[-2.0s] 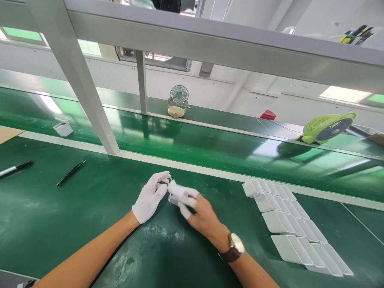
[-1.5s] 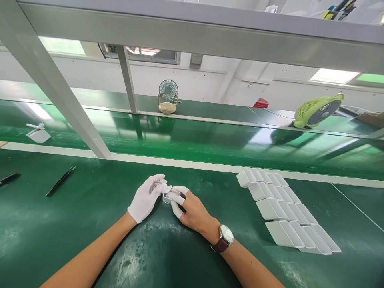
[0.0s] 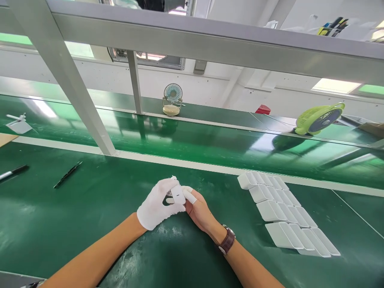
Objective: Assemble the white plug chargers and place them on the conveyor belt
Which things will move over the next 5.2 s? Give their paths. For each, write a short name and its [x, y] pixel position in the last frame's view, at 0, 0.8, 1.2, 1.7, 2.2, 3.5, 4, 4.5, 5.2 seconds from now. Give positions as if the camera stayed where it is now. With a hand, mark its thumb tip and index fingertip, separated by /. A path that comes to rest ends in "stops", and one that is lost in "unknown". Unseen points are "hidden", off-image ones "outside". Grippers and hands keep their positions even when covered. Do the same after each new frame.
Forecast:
white plug charger: [178, 194] [176, 192] [177, 184] [176, 185] [173, 192] [172, 187] [168, 183] [166, 184] [172, 189]
left hand: [180, 202]/[178, 182] [177, 199]/[176, 181] [172, 198]/[172, 187] [175, 198]/[173, 179] [175, 196]/[173, 179] [173, 196]/[170, 177] [160, 205]/[175, 177] [161, 198]/[172, 176] [169, 191]/[173, 180]
right hand: [183, 187]/[174, 189] [183, 190]/[178, 185] [182, 191]/[174, 181] [182, 184]/[181, 180] [179, 186]/[171, 187] [184, 194]/[178, 184] unknown

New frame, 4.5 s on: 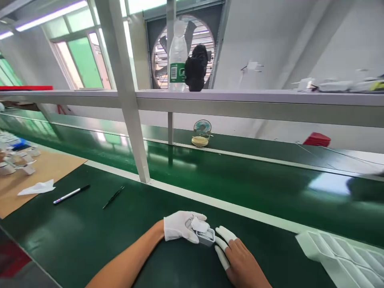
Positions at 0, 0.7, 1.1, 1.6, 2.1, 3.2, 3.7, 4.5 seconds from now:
white plug charger: [204, 234] [213, 243] [211, 240] [212, 238] [212, 239] [212, 240] [211, 245] [198, 217]
left hand: [200, 252]/[210, 224] [210, 245]/[212, 230] [207, 243]/[211, 229] [209, 246]/[211, 232] [207, 230]/[211, 228] [209, 236]/[211, 229] [214, 258]/[214, 240] [195, 206]/[198, 208]
right hand: [228, 256]/[222, 254] [223, 257]/[224, 253] [224, 255]/[222, 249] [225, 256]/[222, 253] [225, 257]/[222, 253] [227, 255]/[229, 260] [223, 259]/[222, 248] [222, 262]/[218, 245]

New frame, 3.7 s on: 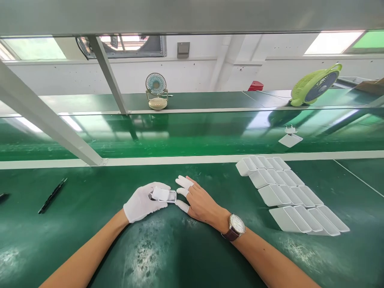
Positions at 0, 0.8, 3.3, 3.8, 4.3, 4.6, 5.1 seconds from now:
white plug charger: [166, 195] [151, 178] hidden hidden hidden hidden [47, 144]
white charger shell: [243, 167] [243, 167] [243, 167] [243, 167] [229, 165] [160, 162] [160, 179]
left hand: [168, 204]/[169, 190] [145, 170]/[150, 169] [283, 192]/[283, 192] [291, 202]/[288, 201] [236, 168]/[233, 171] [166, 168]/[162, 172] [163, 188]/[160, 179]

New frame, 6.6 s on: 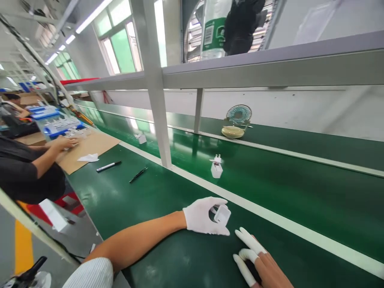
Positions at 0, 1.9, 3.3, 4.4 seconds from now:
left hand: [229, 237]/[227, 201] [221, 229]/[223, 200] [245, 262]/[238, 265] [239, 253]/[237, 258]

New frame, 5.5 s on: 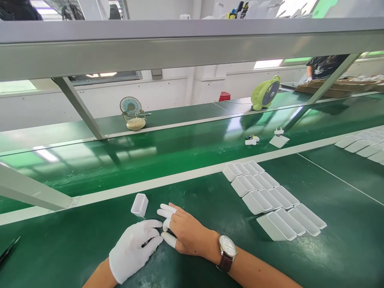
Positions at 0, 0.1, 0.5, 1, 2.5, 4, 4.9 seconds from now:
white charger shell: [140, 205] [140, 205] [140, 205] [140, 205] [145, 213] [137, 230] [140, 241]
circuit board with wired plug cap: [252, 141] [252, 141] [252, 141] [252, 141] [201, 150] [120, 266] [104, 275]
left hand: [157, 234]/[159, 239] [157, 234]/[159, 240] [157, 233]/[158, 240] [155, 235]/[154, 245] [146, 222]/[143, 195] [145, 236]/[139, 209] [152, 242]/[146, 216]
right hand: [164, 233]/[165, 231] [164, 233]/[165, 230] [163, 233]/[164, 232] [163, 234]/[165, 233] [197, 147]/[199, 143] [175, 229]/[164, 209] [166, 246]/[150, 230]

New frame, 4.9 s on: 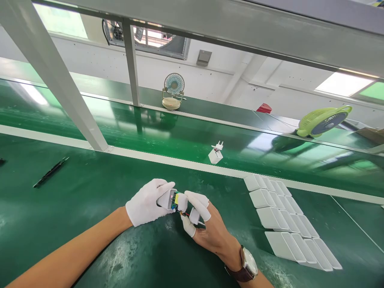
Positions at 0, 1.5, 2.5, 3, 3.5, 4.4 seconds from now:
white charger shell: [166, 199] [171, 202] [172, 199] [172, 200] [173, 193] [175, 194]
circuit board with wired plug cap: [182, 204] [184, 207] [172, 193] [168, 197] [173, 191] [175, 189]
left hand: [171, 205]/[174, 183] [172, 206]/[179, 188] [170, 193]/[172, 181] [163, 194]/[164, 168] [164, 192]/[165, 176] [174, 208]/[171, 181]
right hand: [188, 212]/[185, 194] [181, 215]/[183, 192] [177, 209]/[170, 199] [179, 203]/[171, 196] [182, 201]/[173, 191] [182, 192]/[178, 188]

